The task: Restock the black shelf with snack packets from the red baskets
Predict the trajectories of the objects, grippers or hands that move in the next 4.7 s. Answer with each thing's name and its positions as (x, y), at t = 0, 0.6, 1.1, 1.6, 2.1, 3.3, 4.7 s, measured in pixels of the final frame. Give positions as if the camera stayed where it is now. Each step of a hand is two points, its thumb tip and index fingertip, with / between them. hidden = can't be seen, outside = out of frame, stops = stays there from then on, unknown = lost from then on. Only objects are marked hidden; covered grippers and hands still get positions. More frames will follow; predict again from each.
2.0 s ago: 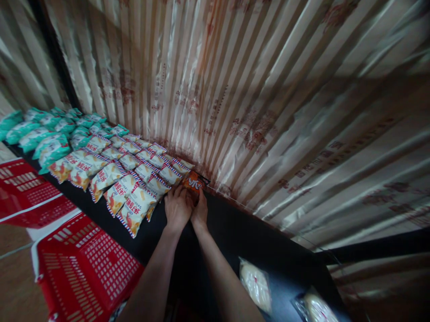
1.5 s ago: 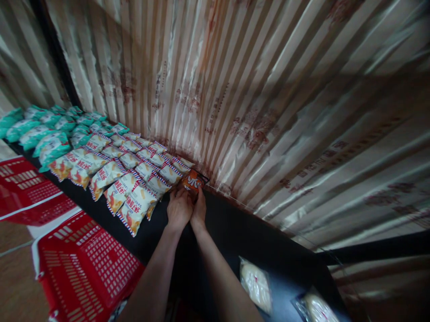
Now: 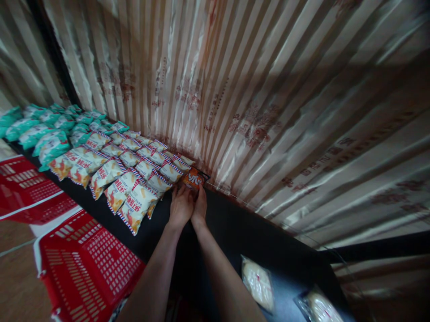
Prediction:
left hand: (188, 196)/(192, 191) (188, 195)/(192, 193) (192, 206)/(195, 202) (209, 257)/(214, 253) outside outside outside
right hand: (193, 195)/(199, 183) (192, 195)/(197, 183) (194, 210)/(196, 198) (209, 261)/(210, 241) outside outside outside

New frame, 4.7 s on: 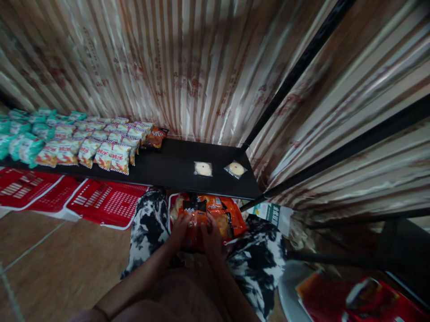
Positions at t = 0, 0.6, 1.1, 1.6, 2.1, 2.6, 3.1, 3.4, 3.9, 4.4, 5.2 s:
orange snack packet: (195, 223) (189, 215) (190, 211) (191, 210) (191, 209) (188, 210) (186, 205) (186, 203) (176, 197) (176, 194) (178, 186)
left hand: (190, 213)/(193, 215) (184, 203)/(187, 208) (184, 199)/(187, 202) (184, 198)/(189, 203) (182, 198)/(182, 203) (182, 201)/(181, 204) (179, 199)/(185, 203) (187, 204)/(189, 204) (174, 197)/(179, 195) (171, 195)/(177, 193) (176, 196)/(177, 188)
right hand: (204, 223)/(207, 213) (196, 225)/(194, 219) (194, 227)/(196, 217) (197, 225)/(198, 217) (196, 225)/(199, 214) (191, 228)/(192, 213) (188, 229)/(187, 212) (188, 230)/(183, 212) (187, 208)/(189, 199) (179, 202)/(180, 201) (178, 193)/(182, 194)

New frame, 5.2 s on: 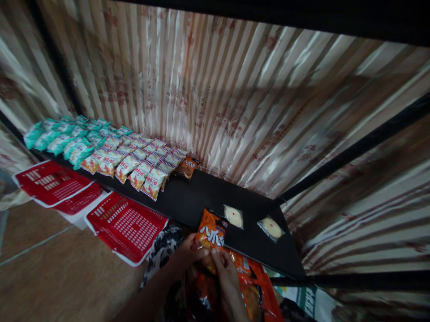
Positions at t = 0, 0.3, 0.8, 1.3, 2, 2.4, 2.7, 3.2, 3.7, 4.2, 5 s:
orange snack packet: (210, 237) (208, 233) (205, 231) (203, 222) (199, 205) (197, 199) (195, 191) (192, 184) (191, 178) (188, 173) (188, 171)
left hand: (208, 251)/(205, 236) (206, 245)/(205, 234) (202, 241)/(201, 233) (198, 227)/(193, 221) (189, 209)/(181, 208) (185, 203)/(177, 203) (183, 196)/(176, 197) (180, 187)/(171, 187) (180, 182)/(172, 181) (180, 183)/(175, 178) (183, 186)/(181, 177)
right hand: (213, 249)/(213, 249) (215, 245)/(213, 243) (211, 233)/(208, 234) (209, 223)/(206, 225) (202, 207)/(202, 210) (199, 200)/(199, 201) (196, 193)/(197, 193) (193, 184)/(195, 185) (193, 178)/(194, 178) (191, 175)/(191, 174) (190, 174)/(190, 173)

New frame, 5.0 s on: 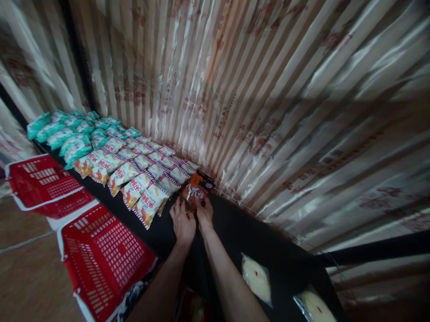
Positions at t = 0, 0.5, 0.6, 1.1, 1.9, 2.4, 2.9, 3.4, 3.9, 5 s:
left hand: (186, 213)/(186, 200) (188, 212)/(188, 197) (188, 212)/(188, 198) (188, 213)/(188, 198) (190, 210)/(188, 198) (193, 214)/(191, 201) (195, 232)/(198, 221) (203, 268)/(211, 263) outside outside
right hand: (197, 197)/(198, 195) (197, 195)/(197, 194) (197, 195)/(197, 194) (196, 201)/(201, 196) (194, 203)/(200, 199) (198, 215)/(202, 209) (205, 236)/(202, 228) (214, 275)/(207, 264) outside outside

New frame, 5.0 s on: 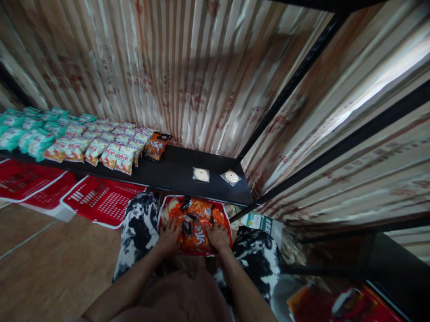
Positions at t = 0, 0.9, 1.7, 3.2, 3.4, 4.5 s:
orange snack packet: (200, 209) (198, 210) (196, 213) (189, 209) stops
left hand: (181, 250)/(181, 223) (180, 244)/(180, 222) (181, 204)/(181, 207) (183, 207)/(179, 203) (182, 206)/(178, 204) (186, 216)/(191, 211)
right hand: (207, 227)/(215, 225) (213, 221)/(212, 222) (213, 219)/(213, 216) (204, 207)/(201, 208) (204, 206)/(201, 209) unknown

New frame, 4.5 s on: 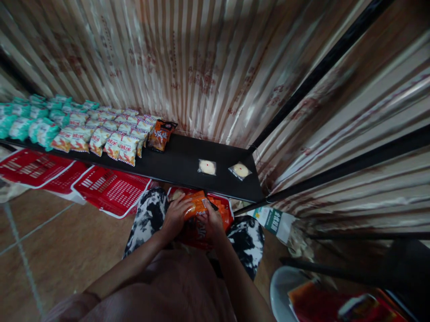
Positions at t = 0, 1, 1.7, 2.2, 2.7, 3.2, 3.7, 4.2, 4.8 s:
orange snack packet: (192, 206) (190, 205) (186, 206) (183, 203) (180, 204) (180, 205) (182, 202) (184, 199) (181, 203)
left hand: (189, 211)/(194, 206) (180, 212)/(188, 205) (171, 204)/(178, 197) (174, 201)/(170, 196) (174, 197)/(174, 192) (178, 198)/(177, 192) (177, 198)/(175, 193) (177, 199)/(175, 196) (176, 200)/(176, 200)

